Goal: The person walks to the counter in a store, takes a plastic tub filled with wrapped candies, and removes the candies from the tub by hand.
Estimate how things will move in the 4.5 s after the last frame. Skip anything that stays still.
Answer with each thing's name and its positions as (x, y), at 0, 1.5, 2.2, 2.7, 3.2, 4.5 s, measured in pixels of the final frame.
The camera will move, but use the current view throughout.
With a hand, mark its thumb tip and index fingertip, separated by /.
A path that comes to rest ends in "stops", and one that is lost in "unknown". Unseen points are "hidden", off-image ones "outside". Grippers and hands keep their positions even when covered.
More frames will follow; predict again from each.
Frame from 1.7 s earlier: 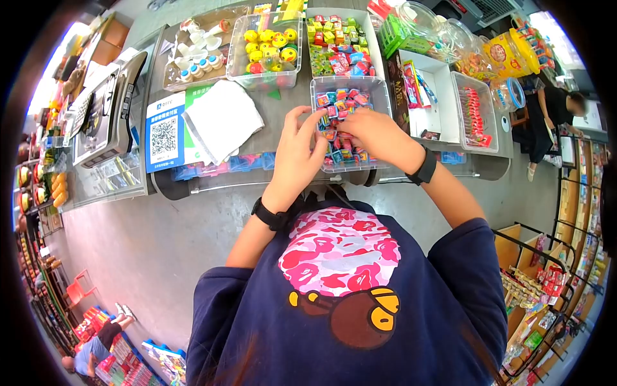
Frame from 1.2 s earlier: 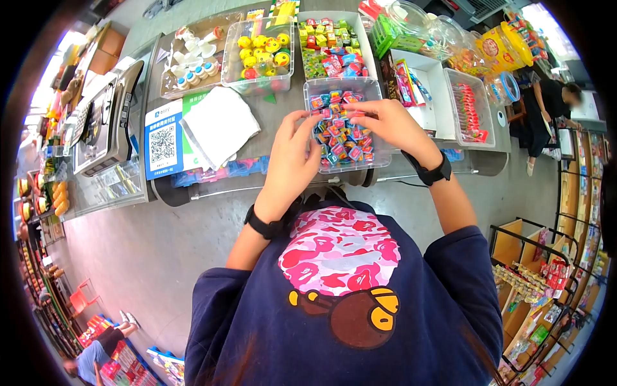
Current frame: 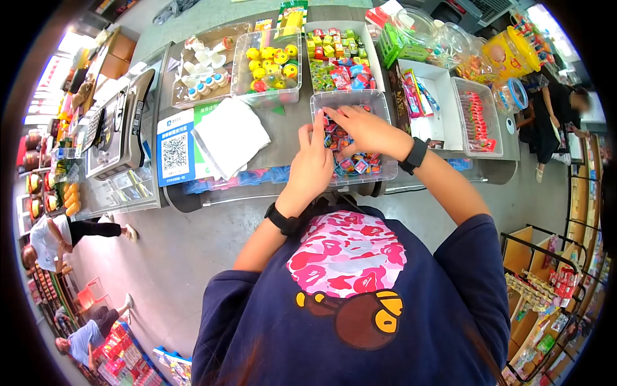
clear plastic candy tub with pink label: (353, 137) (353, 137) (353, 137) (369, 134) stops
white folded cloth: (230, 137) (230, 137) (230, 137) (231, 129) (302, 133) (304, 133)
left hand: (325, 147)/(317, 110) (323, 146)/(318, 109) (331, 140)/(323, 110) (254, 140)/(248, 125) (323, 140)/(324, 123) (368, 141)/(369, 126)
right hand: (341, 154)/(326, 105) (328, 146)/(324, 115) (355, 142)/(347, 132) (370, 135)/(365, 124) (406, 123)/(396, 112) (393, 142)/(389, 126)

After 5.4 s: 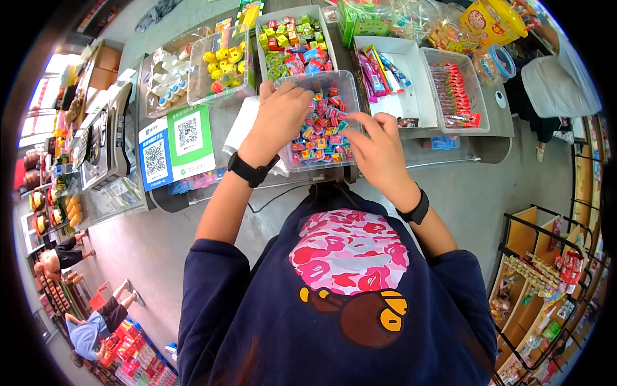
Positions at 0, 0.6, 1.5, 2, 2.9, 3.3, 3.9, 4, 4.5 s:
small bunch of pink and blue wrapped candies: hidden (289, 107) (311, 119) (305, 121) (287, 128) (311, 125) (314, 143) (312, 147) hidden
left hand: (310, 106)/(310, 96) (292, 114)/(286, 99) (313, 127)/(310, 106) (311, 128)/(307, 110) (291, 125)/(296, 112) (308, 130)/(315, 115) (313, 146)/(323, 123) (313, 151)/(324, 125) (311, 157)/(314, 125)
right hand: (356, 140)/(347, 126) (338, 127)/(334, 122) (320, 116)/(312, 105) (313, 120)/(308, 116) (314, 107)/(309, 101) (319, 123)/(313, 118) (320, 138)/(313, 130) (320, 141)/(310, 134) (321, 163)/(312, 154)

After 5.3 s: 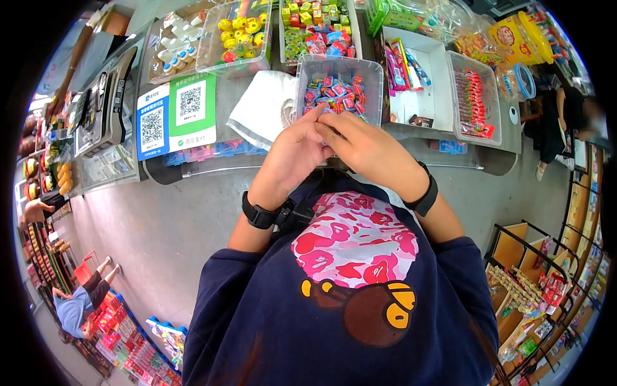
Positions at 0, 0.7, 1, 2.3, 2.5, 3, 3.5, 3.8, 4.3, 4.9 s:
small bunch of pink and blue wrapped candies: hidden (333, 110) (333, 110) (322, 151) (322, 152) (322, 140) (335, 133) (341, 129) (339, 125) (346, 126)
left hand: (315, 130)/(335, 104) (309, 105)/(335, 97) (318, 107)/(332, 100) (315, 146)/(324, 132) (317, 153)/(321, 133) (329, 143)/(329, 123) (319, 130)/(327, 116) (333, 128)/(339, 112) (327, 122)/(341, 111) (336, 126)/(341, 108)
right hand: (338, 145)/(326, 128) (344, 119)/(334, 98) (339, 120)/(330, 99) (326, 159)/(319, 136) (327, 162)/(320, 138) (332, 150)/(327, 123) (336, 145)/(333, 118) (340, 136)/(337, 111) (344, 136)/(343, 108) (352, 134)/(355, 114)

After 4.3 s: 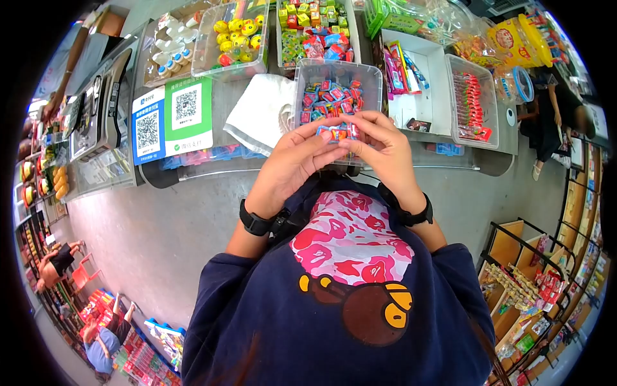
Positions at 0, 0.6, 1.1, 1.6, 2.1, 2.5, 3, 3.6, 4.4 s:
left hand: (327, 130)/(340, 117) (335, 133)/(340, 114) (337, 137)/(343, 113) (339, 138)/(341, 114) (340, 133)/(345, 113) (339, 132)/(343, 120) (329, 121)/(343, 122) (339, 129)/(347, 126) (339, 127)/(348, 91)
right hand: (343, 143)/(342, 115) (351, 141)/(355, 121) (354, 134)/(350, 118) (352, 133)/(350, 119) (352, 134)/(347, 116) (355, 131)/(354, 100) (343, 139)/(338, 107) (334, 159)/(333, 116) (389, 150)/(389, 127)

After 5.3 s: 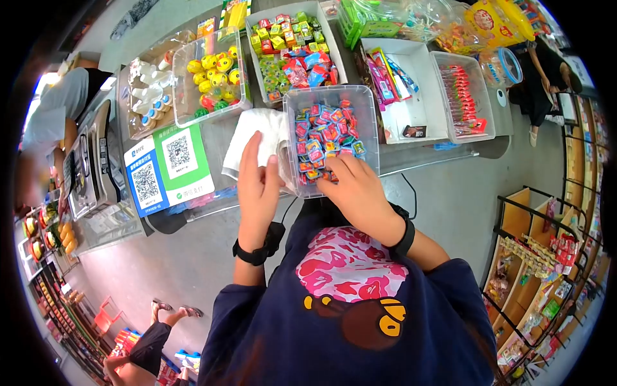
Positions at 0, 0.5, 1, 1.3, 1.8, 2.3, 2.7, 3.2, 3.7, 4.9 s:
clear plastic candy tub with pink label: (332, 140) (350, 135) (355, 124) (353, 125) (346, 126) (352, 125) (332, 133) (341, 128) (358, 114) (368, 104)
handful of wrapped candies: hidden hidden hidden hidden (361, 136) (385, 88) (407, 112) (410, 129) hidden hidden
left hand: (270, 156)/(257, 134) (292, 152)/(286, 135) (306, 134)/(337, 124) (320, 134)/(341, 122) (307, 137)/(329, 122) (304, 137)/(331, 121) (281, 150)/(302, 129) (293, 144)/(313, 123) (331, 121)/(346, 107) (337, 108)/(358, 96)
right hand: (332, 191)/(326, 181) (350, 192)/(345, 184) (393, 188)/(383, 162) (374, 165)/(362, 99) (360, 143)/(348, 120) (374, 93)/(370, 85) (403, 121)/(399, 109) (417, 123)/(405, 110) (387, 150)/(369, 103) (423, 81)/(420, 62)

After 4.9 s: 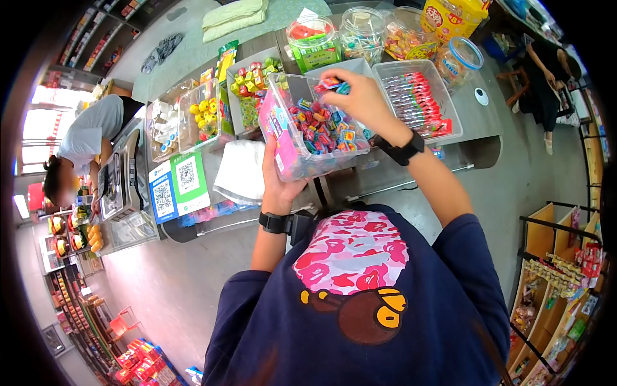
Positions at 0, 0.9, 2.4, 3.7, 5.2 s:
clear plastic candy tub with pink label: (312, 126) (309, 126) (320, 102) (350, 91) (290, 118)
handful of wrapped candies: (333, 87) (368, 127) hidden hidden hidden
left hand: (267, 132)/(297, 121) (265, 133)/(289, 122) (301, 94)/(312, 94) (349, 86)/(299, 72) (233, 137)/(271, 105)
right hand: (332, 94)/(331, 79) (373, 109)/(365, 100) (367, 94)/(350, 91) (394, 88)/(372, 86) (349, 151)/(345, 118)

